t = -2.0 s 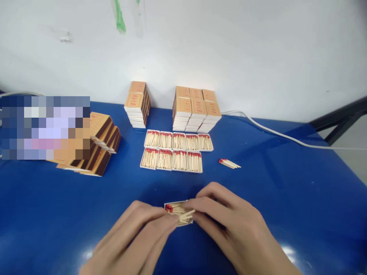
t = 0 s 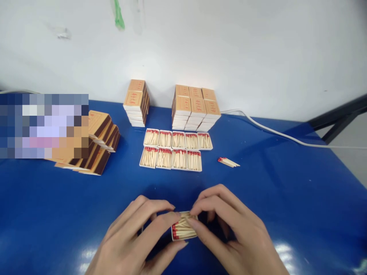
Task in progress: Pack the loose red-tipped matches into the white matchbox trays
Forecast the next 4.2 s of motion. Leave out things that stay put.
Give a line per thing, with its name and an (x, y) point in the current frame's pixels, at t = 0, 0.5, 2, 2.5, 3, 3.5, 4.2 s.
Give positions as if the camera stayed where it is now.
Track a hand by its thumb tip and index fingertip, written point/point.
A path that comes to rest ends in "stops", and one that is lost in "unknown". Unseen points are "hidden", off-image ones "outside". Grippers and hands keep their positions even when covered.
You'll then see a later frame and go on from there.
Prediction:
white matchbox tray filled with matches: (184, 226) (185, 224) (215, 167) (207, 160) stops
small bunch of red-tipped matches: (228, 162) (228, 162) (228, 162) (228, 162) (225, 164) (237, 157) (204, 142)
left hand: (175, 231)/(180, 219) (170, 227)/(178, 218) (167, 211)/(177, 189) (166, 210)/(175, 187) unknown
right hand: (195, 213)/(193, 214) (227, 160)/(228, 159) (215, 176)/(215, 156) (210, 166)/(207, 149) (224, 160)/(229, 167) (235, 155)/(237, 161) (201, 137)/(198, 147)

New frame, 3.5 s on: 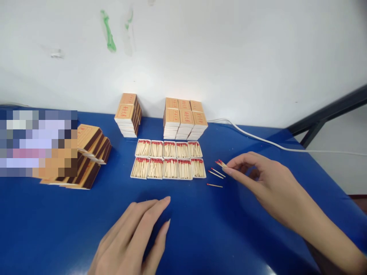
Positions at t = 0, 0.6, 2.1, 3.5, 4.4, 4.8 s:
small bunch of red-tipped matches: (224, 166) (194, 152) hidden hidden hidden hidden
few stray red-tipped matches: (217, 173) (217, 173) (217, 173) (214, 173) (206, 184) (187, 166)
single red-tipped match: (214, 186) (214, 186) (214, 186) (214, 186) (207, 186) (187, 167)
left hand: (162, 224)/(169, 200) (158, 227)/(167, 203) (158, 227)/(168, 207) (159, 230)/(168, 211) stops
right hand: (222, 164)/(225, 169) (191, 147)/(189, 157) (181, 154)/(177, 144) (212, 170)/(217, 168) (207, 183)/(210, 189) (188, 164)/(191, 172)

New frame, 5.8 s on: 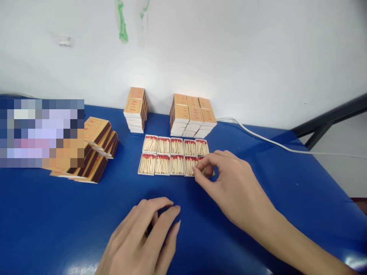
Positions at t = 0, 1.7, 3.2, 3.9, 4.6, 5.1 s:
left hand: (167, 227)/(177, 210) (152, 210)/(159, 185) (151, 162)/(146, 142) (151, 151)/(147, 136) unknown
right hand: (196, 168)/(200, 176) (215, 163)/(215, 146) (211, 177)/(214, 142) (212, 179)/(216, 145) (219, 174)/(224, 145) (221, 169)/(227, 142)

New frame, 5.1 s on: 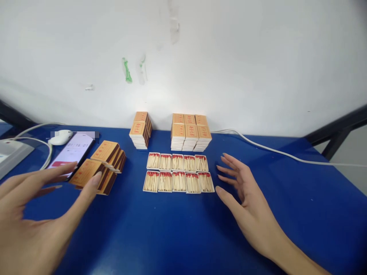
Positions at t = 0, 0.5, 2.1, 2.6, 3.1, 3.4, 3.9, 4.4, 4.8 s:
white matchbox tray filled with matches: (206, 182) (206, 182) (206, 182) (206, 182) (206, 182) (206, 182) (201, 186) (206, 195) (214, 199)
orange matchbox sleeve: (87, 173) (87, 173) (85, 171) (354, 203) (242, 221) (179, 222) (172, 226) (169, 230) (169, 228)
right hand: (217, 184)/(224, 157) (211, 188)/(217, 156) (210, 190)/(213, 161) unknown

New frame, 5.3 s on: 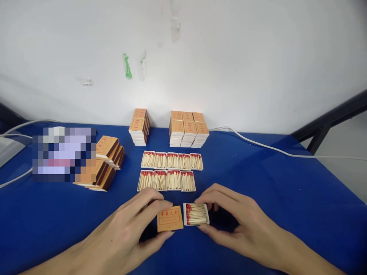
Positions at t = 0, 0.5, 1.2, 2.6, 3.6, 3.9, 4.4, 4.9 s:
white matchbox tray filled with matches: (196, 214) (195, 223) (195, 216) (197, 244) (189, 270) (191, 268) (190, 250) (188, 262)
orange matchbox sleeve: (170, 219) (173, 224) (173, 217) (180, 239) (190, 270) (192, 268) (192, 251) (189, 262)
left hand: (166, 224)/(176, 211) (168, 229)/(180, 212) (170, 225)/(179, 207) (177, 250)/(189, 222) outside/(195, 214) outside/(196, 223) outside/(194, 212) outside/(188, 210)
right hand: (203, 221)/(197, 211) (200, 229)/(193, 219) (206, 228)/(190, 212) (198, 272)/(191, 225) outside/(177, 253) outside/(182, 244) (189, 270)/(186, 230) outside/(180, 240)

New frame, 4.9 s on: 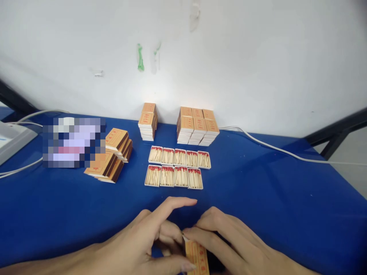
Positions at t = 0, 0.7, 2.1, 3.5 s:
white matchbox tray filled with matches: (196, 257) (181, 223) (165, 130) (167, 127)
orange matchbox sleeve: (196, 257) (182, 224) (165, 130) (167, 127)
left hand: (192, 271)/(195, 206) (180, 229)/(178, 189) (158, 210)/(153, 216) (156, 217)/(155, 225)
right hand: outside/(187, 234) (184, 231)/(177, 206) (166, 129)/(168, 126) (167, 125)/(167, 123)

